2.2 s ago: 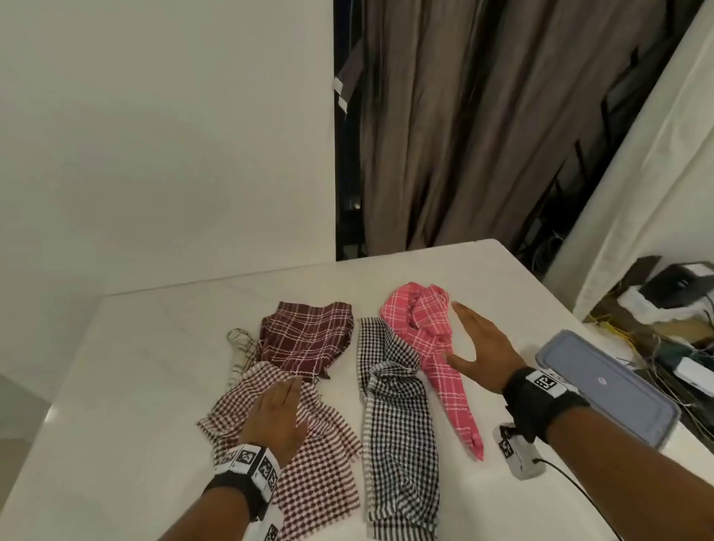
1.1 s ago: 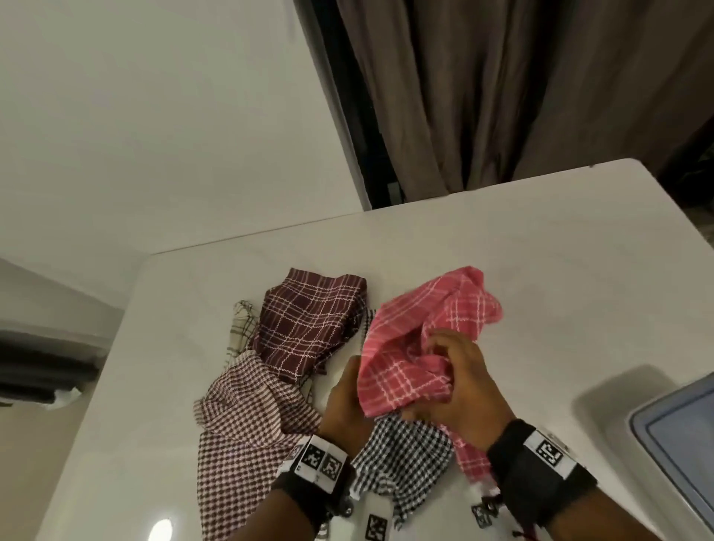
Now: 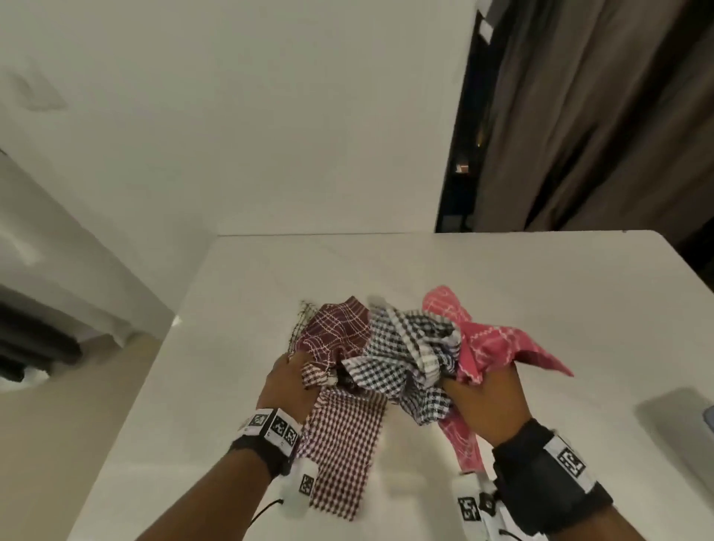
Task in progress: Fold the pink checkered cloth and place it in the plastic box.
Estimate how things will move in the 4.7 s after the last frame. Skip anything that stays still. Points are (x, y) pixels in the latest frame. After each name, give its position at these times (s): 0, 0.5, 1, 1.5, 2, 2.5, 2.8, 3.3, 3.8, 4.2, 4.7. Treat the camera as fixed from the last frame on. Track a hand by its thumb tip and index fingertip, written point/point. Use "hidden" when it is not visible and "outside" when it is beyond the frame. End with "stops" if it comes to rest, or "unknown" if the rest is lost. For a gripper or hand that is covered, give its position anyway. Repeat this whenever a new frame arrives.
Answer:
pink checkered cloth: (480, 346) (265, 386) (316, 364) (395, 407) (363, 423) (391, 374) (411, 351) (441, 269) (433, 397) (436, 418) (436, 418)
black and white checkered cloth: (404, 357) (191, 411) (231, 426) (214, 380) (229, 394) stops
maroon and white gingham cloth: (340, 435) (210, 520) (186, 472) stops
dark maroon plaid cloth: (335, 331) (213, 344) (263, 330) stops
cream checked cloth: (302, 322) (191, 363) (172, 344) stops
left hand: (321, 384)/(313, 358) (210, 478)/(179, 407) (234, 457)/(241, 416) (210, 420)/(208, 380) (281, 431)/(284, 343) (281, 279)/(276, 279) (289, 227)/(287, 237) (293, 302)/(309, 309) (361, 488)/(358, 511) (360, 516)/(355, 511) (416, 450)/(381, 390)
right hand: (434, 372)/(429, 359) (214, 471)/(251, 418) (309, 329)/(291, 333) (406, 396)/(386, 394) (308, 424)/(287, 427) (471, 389)/(472, 400) (567, 304)/(575, 314) outside (599, 502)/(592, 499) (573, 512)/(558, 499) (447, 468)/(449, 384)

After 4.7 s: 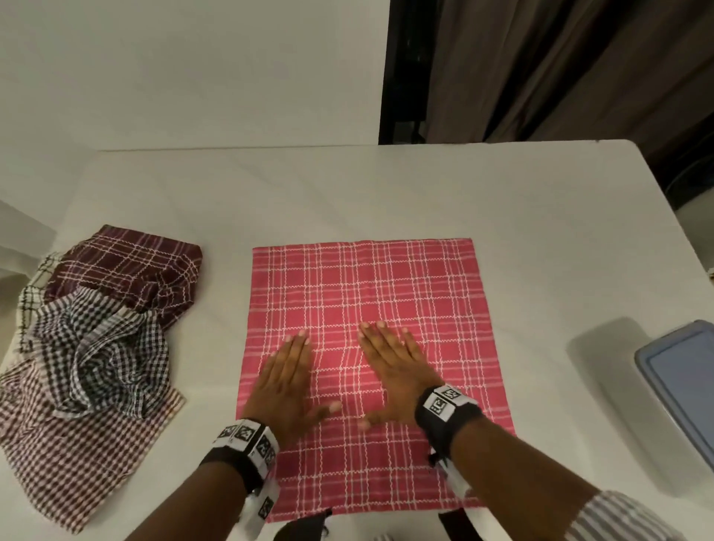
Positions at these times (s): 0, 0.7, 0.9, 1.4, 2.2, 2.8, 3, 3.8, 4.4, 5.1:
pink checkered cloth: (368, 351) (368, 351) (368, 351) (372, 348) (376, 344) (376, 342) (378, 338) (374, 340) (381, 334) (378, 343)
left hand: (333, 404)/(299, 340) (322, 405)/(283, 343) (343, 440)/(339, 403) (294, 518)/(331, 470) (209, 438)/(197, 422) (244, 312)/(258, 301) (255, 290)/(269, 276) (357, 393)/(337, 299) (301, 396)/(285, 300) (374, 432)/(377, 388)
right hand: (364, 421)/(376, 330) (442, 403)/(458, 325) (422, 443)/(411, 388) (448, 500)/(410, 456) (558, 420)/(544, 402) (509, 325)/(502, 313) (499, 302)/(493, 291) (375, 400)/(374, 305) (448, 400)/(459, 318) (412, 453)/(404, 447)

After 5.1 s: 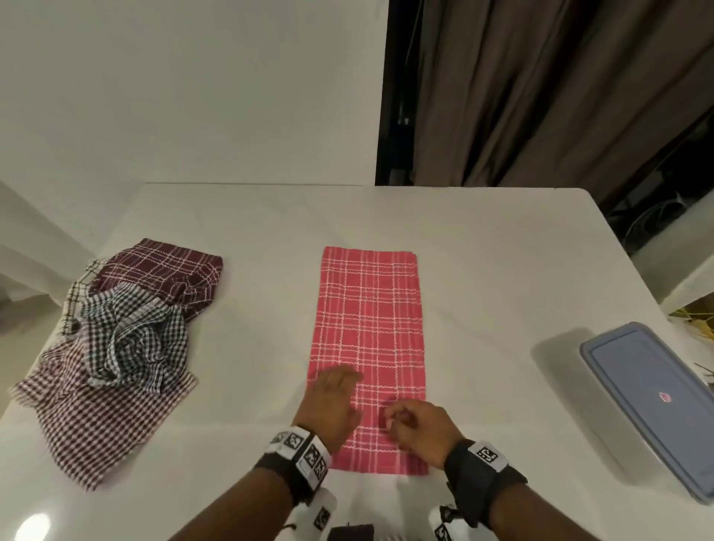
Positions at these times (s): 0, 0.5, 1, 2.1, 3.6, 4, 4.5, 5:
pink checkered cloth: (369, 351) (368, 354) (368, 351) (366, 360) (364, 349) (364, 346) (364, 342) (366, 374)
left hand: (359, 409)/(363, 372) (350, 476)/(345, 429) (337, 453)/(342, 428) (324, 356)/(331, 323) (353, 392)/(330, 341) (361, 411)/(350, 356) (312, 382)/(337, 355) (312, 381)/(310, 384)
right hand: (391, 426)/(385, 421) (408, 461)/(402, 409) (416, 434)/(398, 404) (408, 366)/(408, 322) (379, 411)/(406, 345) (378, 429)/(380, 370) (424, 376)/(396, 354) (422, 382)/(420, 383)

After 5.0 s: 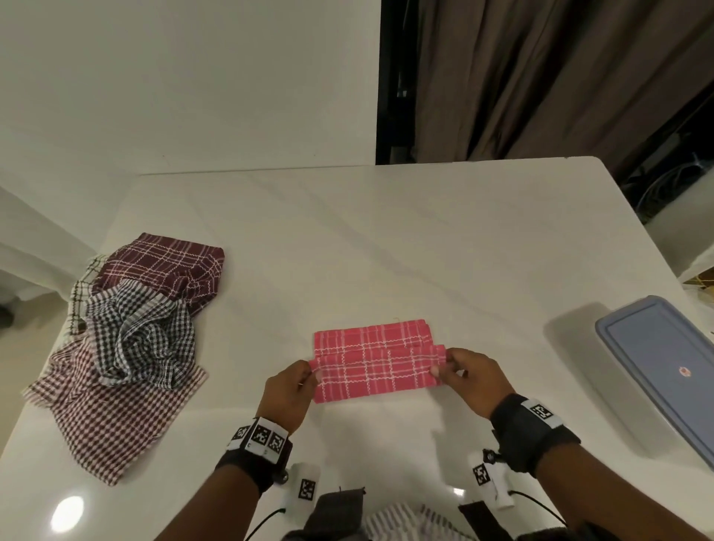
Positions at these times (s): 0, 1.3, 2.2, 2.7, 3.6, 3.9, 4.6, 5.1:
pink checkered cloth: (376, 361) (375, 346) (378, 348) (379, 350) (380, 343) (376, 340) (382, 347) (382, 347)
left hand: (321, 370)/(320, 373) (366, 370)/(348, 328) (371, 376)/(358, 369) (349, 370)/(351, 356) (364, 327)/(353, 323) (373, 345)/(365, 313) (396, 345)/(390, 310) (515, 371)/(522, 343)
right hand: (433, 367)/(431, 368) (391, 377)/(403, 324) (420, 385)/(411, 370) (397, 381)/(386, 357) (397, 336)/(403, 336) (380, 345)/(387, 311) (424, 365)/(437, 310) (698, 482)/outside

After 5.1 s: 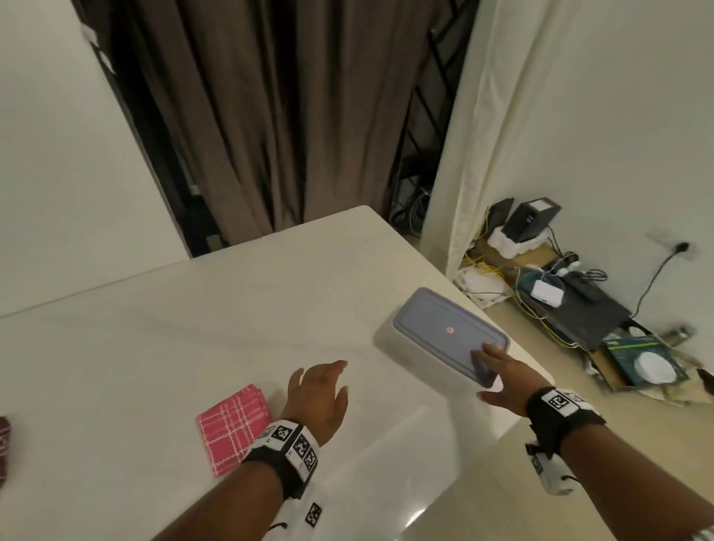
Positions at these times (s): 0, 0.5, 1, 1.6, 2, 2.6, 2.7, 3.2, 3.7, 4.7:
pink checkered cloth: (234, 427) (234, 427) (234, 427) (234, 427) (234, 427) (234, 427) (234, 427) (251, 397) (365, 328) (401, 380)
clear plastic box: (435, 355) (388, 372) (368, 377) (381, 362) stops
blue plastic lid: (450, 332) (401, 347) (386, 343) (430, 331) (432, 337) (433, 328) stops
left hand: (344, 384)/(344, 360) (356, 400)/(356, 380) (372, 363)/(367, 379) (374, 367)/(357, 369) (349, 368)/(340, 373) (209, 443)/(192, 442) (209, 445)/(190, 442) (244, 398)/(241, 393) (337, 362)/(318, 337) (381, 380)/(355, 352)
right hand: (479, 397)/(475, 349) (414, 417)/(412, 387) (429, 387)/(415, 365) (488, 331)/(481, 335) (475, 326)/(469, 328) (274, 388)/(266, 392) (273, 402)/(266, 407) (282, 399)/(270, 367) (367, 315)/(354, 310) (391, 376)/(378, 360)

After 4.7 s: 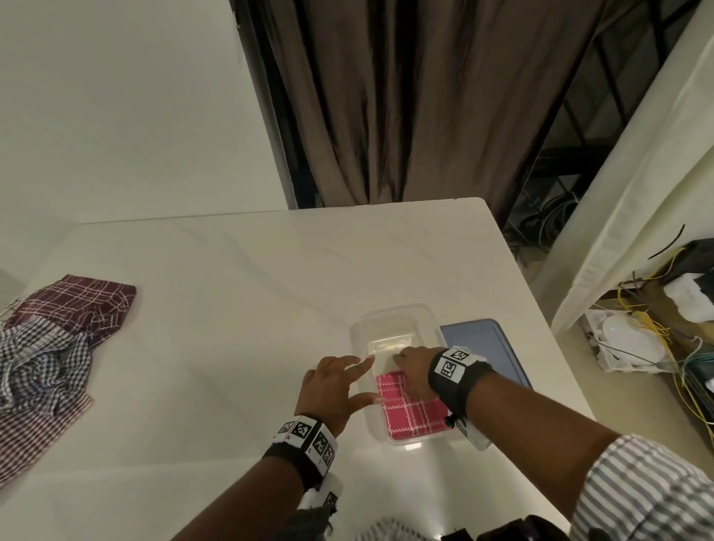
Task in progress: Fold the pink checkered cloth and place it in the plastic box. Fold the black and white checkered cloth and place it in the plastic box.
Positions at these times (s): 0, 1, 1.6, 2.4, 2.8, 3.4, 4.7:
pink checkered cloth: (411, 406) (398, 397) stops
black and white checkered cloth: (42, 366) (42, 366) (49, 359) (91, 340) (145, 262) (220, 389) (244, 381)
left hand: (379, 394)/(370, 353) (54, 388)/(62, 389) outside outside outside (88, 462)/(106, 448) (160, 384)/(165, 321)
right hand: (403, 396)/(401, 373) (121, 355)/(119, 356) (102, 367)/(100, 369) (7, 285)/(31, 279) (216, 236)/(194, 238) (316, 442)/(291, 437) (281, 384)/(314, 349)

